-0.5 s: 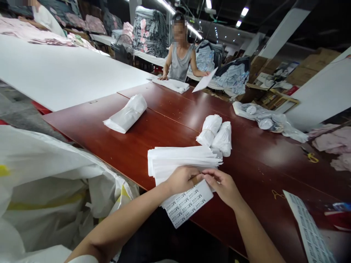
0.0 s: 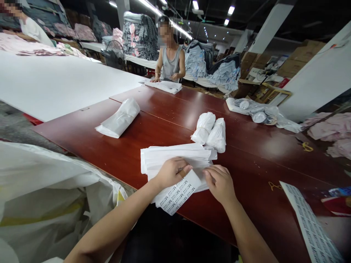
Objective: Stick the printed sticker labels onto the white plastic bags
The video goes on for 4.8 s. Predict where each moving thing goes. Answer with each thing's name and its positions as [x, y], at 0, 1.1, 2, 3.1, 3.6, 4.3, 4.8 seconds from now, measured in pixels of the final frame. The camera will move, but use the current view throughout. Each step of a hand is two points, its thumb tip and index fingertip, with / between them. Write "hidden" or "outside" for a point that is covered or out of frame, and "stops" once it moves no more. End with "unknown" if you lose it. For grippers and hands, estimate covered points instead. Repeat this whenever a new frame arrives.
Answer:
printed sticker label sheet: [178, 194] [190, 205] [189, 209] [193, 200] [197, 190] [190, 195] [191, 197]
stack of white plastic bags: [175, 162] [175, 162] [175, 162] [169, 167] [172, 165] stops
small printed sticker: hidden hidden hidden hidden hidden [224, 168] [209, 176]
left hand: [193, 170]/[189, 176] [197, 173]/[189, 183] [198, 182]/[196, 189] [195, 175]/[196, 181] [192, 166]/[186, 176] [194, 170]/[192, 177] [196, 176]/[194, 181]
right hand: [208, 172]/[203, 173] [197, 179]/[195, 176] [212, 175]/[214, 175] [188, 158]/[187, 162] [201, 179]/[201, 167] [227, 169]/[225, 170] [210, 174]/[211, 176]

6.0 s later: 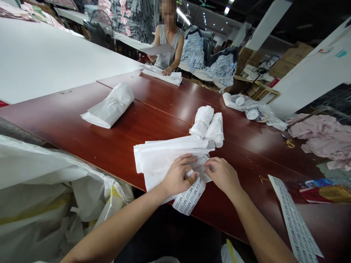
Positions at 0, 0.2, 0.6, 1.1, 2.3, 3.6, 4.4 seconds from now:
printed sticker label sheet: [189, 196] [183, 221] [189, 225] [185, 189] [185, 194] [179, 191] [184, 194]
left hand: [199, 176]/[195, 180] [200, 204]/[198, 198] [202, 211]/[198, 207] [192, 168]/[183, 178] [193, 172]/[187, 182] [188, 164]/[183, 177] [191, 173]/[185, 183]
right hand: [209, 168]/[205, 167] [207, 168]/[206, 171] [155, 168]/[156, 164] [195, 177]/[195, 178] [204, 165]/[207, 163] [189, 173]/[187, 169] [216, 163]/[216, 164]

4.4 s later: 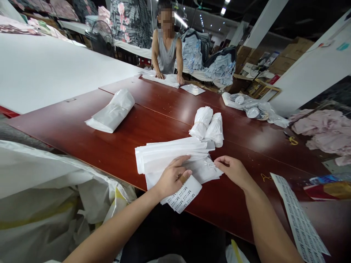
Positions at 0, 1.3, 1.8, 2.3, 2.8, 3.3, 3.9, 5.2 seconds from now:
printed sticker label sheet: [184, 194] [184, 221] [189, 196] [186, 193] [184, 192] [187, 198] [185, 199] [186, 217]
small printed sticker: hidden hidden hidden hidden hidden [220, 156] [205, 160] hidden
left hand: [191, 173]/[186, 183] [201, 205]/[195, 199] [197, 181]/[192, 186] [191, 164]/[184, 175] [190, 164]/[183, 176] [195, 174]/[188, 181] [194, 174]/[189, 178] [199, 192]/[193, 186]
right hand: [216, 162]/[216, 163] [196, 170]/[193, 169] [186, 155]/[184, 156] [193, 173]/[190, 173] [191, 174]/[189, 172] [225, 156]/[223, 155] [206, 159]/[208, 161] [188, 164]/[189, 164]

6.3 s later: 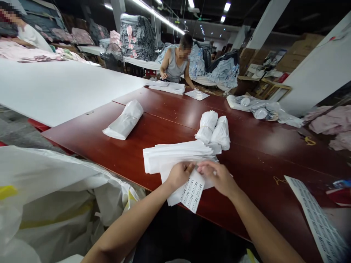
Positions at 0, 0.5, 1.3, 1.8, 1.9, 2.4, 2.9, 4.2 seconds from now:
printed sticker label sheet: [192, 191] [195, 178] [195, 178] [196, 179] [195, 179] [202, 211] [201, 182] [202, 193]
small printed sticker: hidden hidden [234, 164] [219, 169] [216, 170] hidden hidden hidden
left hand: [195, 160]/[192, 172] [198, 163]/[190, 172] [195, 162]/[195, 173] [196, 165]/[197, 173] [196, 165]/[197, 174] [209, 198]/[205, 195] [202, 173]/[201, 178] [206, 177]/[202, 184]
right hand: [200, 167]/[197, 165] [201, 174]/[200, 164] [239, 161]/[239, 158] [218, 168]/[220, 164] [218, 168]/[216, 164] [199, 170]/[196, 168] [191, 157]/[192, 156] [241, 169]/[240, 168]

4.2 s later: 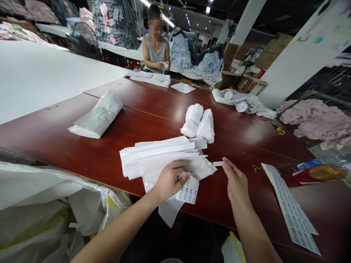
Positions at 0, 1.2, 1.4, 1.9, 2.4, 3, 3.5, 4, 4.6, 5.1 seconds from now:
printed sticker label sheet: [186, 191] [185, 203] [186, 226] [190, 228] [188, 178] [184, 180] [186, 188] [185, 185] [186, 208] [178, 183]
small printed sticker: hidden hidden hidden hidden hidden hidden [212, 158] [200, 157] hidden hidden
left hand: [190, 174]/[187, 180] [195, 192]/[191, 195] [196, 210]/[191, 208] [197, 212]/[191, 213] [188, 162]/[184, 169] [185, 161]/[181, 169] [190, 170]/[183, 177] [189, 166]/[183, 174] [196, 190]/[192, 189] [181, 158]/[177, 169]
right hand: [224, 162]/[223, 161] [204, 173]/[200, 173] [198, 172]/[198, 175] [145, 174]/[143, 171] [190, 167]/[188, 158] [200, 165]/[199, 164] [214, 157]/[214, 156] [201, 159]/[201, 155] [168, 166]/[168, 164] [182, 168]/[181, 158]

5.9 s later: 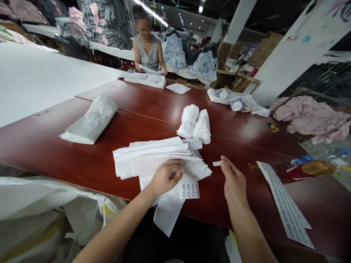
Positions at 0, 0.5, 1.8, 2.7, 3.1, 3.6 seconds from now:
printed sticker label sheet: [186, 191] [184, 189] [180, 179] [179, 175] [181, 179] [180, 179]
small printed sticker: [217, 164] [200, 168] hidden hidden hidden hidden
small printed sticker: hidden hidden hidden hidden [208, 162] [203, 170]
left hand: [183, 171]/[178, 178] [181, 170]/[179, 177] [178, 160]/[179, 169] [181, 165]/[174, 172] [182, 169]/[179, 175] [181, 169]/[178, 175]
right hand: [218, 163]/[218, 162] [201, 167]/[204, 167] [186, 170]/[184, 163] [191, 173]/[188, 171] [213, 159]/[213, 158] [203, 170]/[204, 165]

